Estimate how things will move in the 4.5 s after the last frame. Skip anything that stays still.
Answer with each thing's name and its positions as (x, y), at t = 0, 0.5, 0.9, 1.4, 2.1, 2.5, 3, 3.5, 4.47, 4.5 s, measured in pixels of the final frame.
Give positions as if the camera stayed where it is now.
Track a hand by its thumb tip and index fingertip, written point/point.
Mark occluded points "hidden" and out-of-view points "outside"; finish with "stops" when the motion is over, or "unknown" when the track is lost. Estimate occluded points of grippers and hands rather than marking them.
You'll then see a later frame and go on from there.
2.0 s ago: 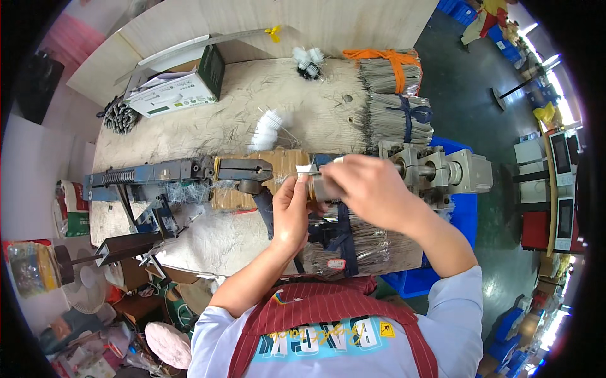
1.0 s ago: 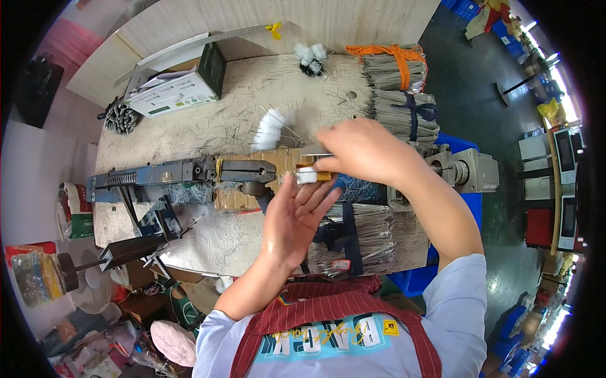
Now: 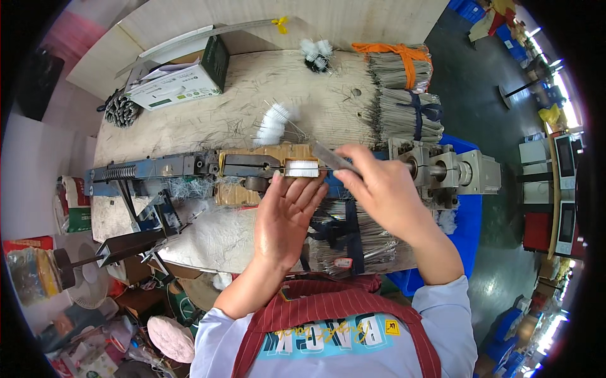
flat metal blade: (329, 157) (332, 166) (335, 173) (322, 222) (322, 217) (319, 142) (362, 188) (401, 228) (361, 152) (337, 160)
yellow bristle holder: (301, 163) (300, 174) (327, 179) (342, 184) stops
white bristle brush: (302, 169) (298, 167) (309, 168) (309, 168) (309, 168) (307, 134) hidden hidden hidden hidden
cloth-wrapped clamp handle: (271, 203) (271, 203) (271, 203) (271, 203) (271, 203) (234, 209) (252, 208) (288, 214) stops
metal cutter lever: (161, 265) (161, 265) (161, 265) (147, 272) (163, 265) stops
left hand: (274, 174)/(307, 165) (282, 176)/(306, 168) (333, 197)/(326, 181) (147, 282)/(152, 283) (304, 261)/(294, 231) (212, 224)/(219, 216) (237, 224)/(238, 217) (249, 223)/(253, 216) (304, 172)/(296, 172) (298, 177)/(292, 177)
right hand: (342, 174)/(341, 153) (334, 191)/(319, 159) (352, 193)/(345, 171) (312, 231)/(319, 214) (320, 218)/(320, 205) (339, 142)/(341, 141) (372, 194)/(378, 189) (401, 233)/(406, 229) (362, 160)/(364, 153) (356, 162)/(357, 155)

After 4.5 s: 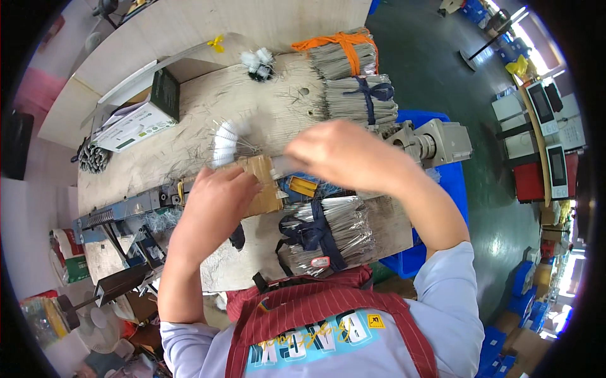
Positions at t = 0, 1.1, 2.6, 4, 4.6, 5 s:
flat metal blade: (286, 165) (231, 175) (348, 190) (266, 162) (281, 145) (273, 164)
yellow bristle holder: (303, 186) (303, 186) (331, 204) (280, 178) (255, 176) (254, 177)
white bristle brush: hidden hidden hidden (264, 177) (255, 184) (254, 184)
cloth-wrapped clamp handle: (237, 234) (206, 240) (229, 227) stops
thin metal wire: (281, 159) hidden (286, 173) stops
left hand: (252, 190)/(246, 191) (213, 257)/(219, 254) (215, 251)/(229, 259) (265, 183)/(282, 189) (224, 191)/(259, 173) (223, 193)/(258, 176)
right hand: (305, 163)/(305, 156) (245, 183)/(253, 179) (336, 198)/(332, 191) (276, 171)/(277, 160) (299, 152)/(292, 144) (298, 164)/(299, 156)

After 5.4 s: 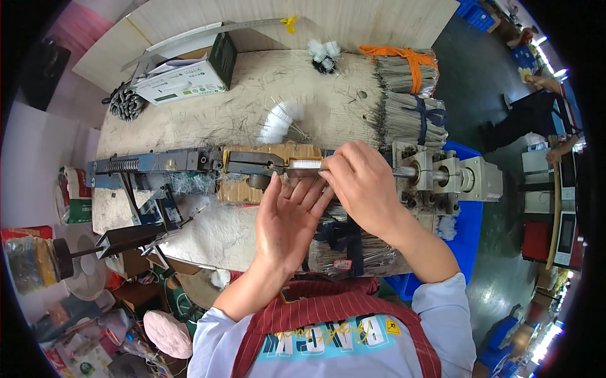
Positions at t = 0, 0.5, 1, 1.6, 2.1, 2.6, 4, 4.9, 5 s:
flat metal blade: (305, 173) hidden hidden (339, 234) (332, 228) (332, 174) (427, 229) (283, 162) (282, 160)
yellow bristle holder: (305, 161) (299, 164) (319, 176) (334, 184) stops
cloth-wrapped clamp handle: (278, 209) (278, 209) (278, 209) (278, 209) (291, 217) (229, 205) (264, 205) stops
left hand: (272, 173)/(309, 165) (271, 172)/(308, 167) (325, 189)/(328, 176) (161, 274)/(175, 278) (165, 276)/(155, 277) (199, 228)/(202, 216) (353, 232)/(359, 214) (232, 194)/(230, 190) (261, 202)/(254, 195)
right hand: (326, 177)/(334, 170) (333, 196)/(327, 170) (347, 187)/(339, 161) (330, 240)/(332, 223) (309, 251)/(320, 219) (355, 170)/(354, 164) (426, 225)/(433, 217) (296, 170)/(303, 166) (294, 171)/(301, 167)

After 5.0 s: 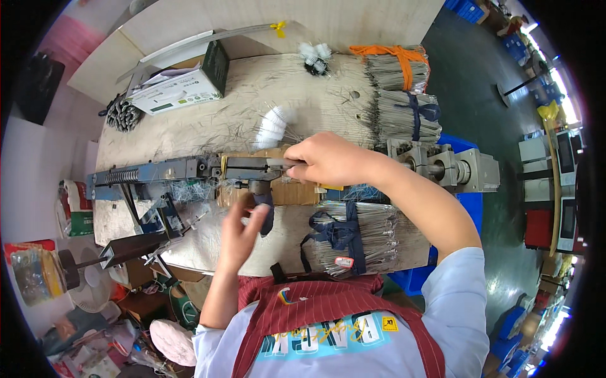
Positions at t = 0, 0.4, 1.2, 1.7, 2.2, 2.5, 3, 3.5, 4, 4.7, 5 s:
flat metal blade: (280, 163) (279, 167) (286, 214) (332, 175) (346, 193) (394, 196) (334, 200) (305, 161) (311, 154) (299, 176) (328, 152)
yellow bristle holder: (332, 186) hidden hidden hidden (333, 202) (371, 206) (346, 188) (323, 172) (326, 173) (300, 164) (306, 165)
white bristle brush: hidden hidden hidden hidden hidden (274, 230) (314, 168) (309, 171) (309, 174) (300, 169) (306, 171)
cloth-wrapped clamp handle: (265, 208) (274, 205) (284, 210) (276, 213) stops
left hand: (262, 205)/(255, 199) (281, 206)/(280, 198) (318, 235)/(315, 241) (227, 235)/(228, 233) (198, 226)/(206, 234) (271, 234)/(278, 244) (309, 172)/(324, 181) (308, 175)/(324, 185) (298, 172)/(319, 171) (267, 176)/(305, 167) (273, 177)/(311, 167)
right hand: (293, 173)/(300, 169) (294, 173)/(299, 167) (307, 213)/(311, 200) (340, 179)/(344, 172) (342, 201)/(346, 191) (376, 205)/(371, 196) (353, 191)/(346, 182) (318, 165)/(323, 160) (321, 167)/(326, 157) (319, 181)/(325, 174) (347, 172)/(354, 161)

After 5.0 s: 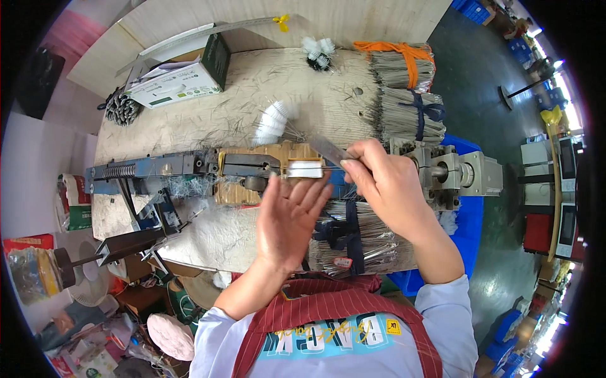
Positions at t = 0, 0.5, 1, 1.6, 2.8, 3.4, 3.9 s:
flat metal blade: (329, 150) (329, 158) (330, 165) (319, 219) (285, 113) (393, 236) hidden
yellow bristle holder: (305, 163) (296, 172) (324, 178) stops
cloth-wrapped clamp handle: (273, 212) (273, 212) (273, 212) (273, 212) (241, 207) (279, 204) (279, 204)
metal cutter lever: (161, 264) (161, 264) (161, 264) (144, 271) (161, 264) stops
left hand: (271, 174)/(311, 165) (266, 173)/(305, 167) (335, 196)/(330, 181) (145, 283)/(149, 285) (224, 217)/(229, 212) (235, 225)/(238, 219) (299, 228)/(303, 224)
right hand: (347, 171)/(355, 160) (329, 194)/(320, 164) (353, 195)/(345, 167) (307, 230)/(317, 213) (306, 121)/(307, 122) (392, 243)/(401, 240) (393, 245)/(397, 243)

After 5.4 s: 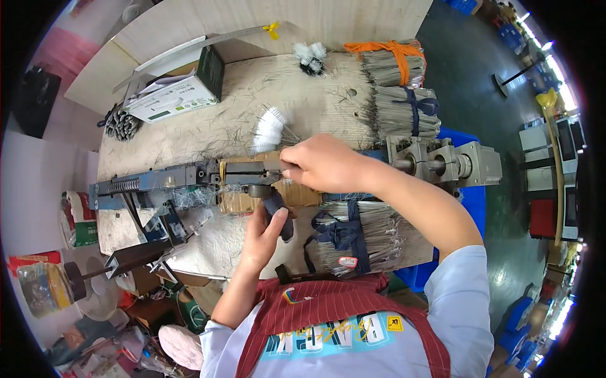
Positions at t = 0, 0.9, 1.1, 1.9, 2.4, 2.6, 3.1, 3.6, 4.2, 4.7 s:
flat metal blade: (276, 165) (272, 181) (283, 232) (338, 191) (394, 178) (373, 167) (318, 140) (308, 155) (338, 141) (344, 156)
yellow bristle holder: (326, 182) (326, 182) (326, 182) (330, 199) (364, 186) (358, 172) (321, 153) (316, 170) (301, 168) (314, 165)
white bristle bunch: hidden hidden hidden hidden (339, 209) (323, 168) (303, 170) (304, 172) (304, 175) (315, 173)
cloth-wrapped clamp handle: (277, 210) (290, 218) (278, 213) stops
left hand: (283, 208)/(282, 203) (320, 232)/(319, 240) (303, 234)/(293, 226) (199, 229)/(208, 231) (335, 217)/(340, 230) (322, 170)/(331, 183) (303, 176)/(318, 187) (303, 176)/(318, 186) (264, 175)/(303, 167) (285, 178)/(315, 166)
right hand: (289, 176)/(296, 169) (289, 178)/(294, 172) (296, 231)/(302, 220) (346, 199)/(342, 189) (371, 188)/(366, 179) (368, 172)/(370, 159) (331, 152)/(334, 143) (319, 170)/(324, 160) (343, 148)/(345, 131) (361, 166)/(357, 158)

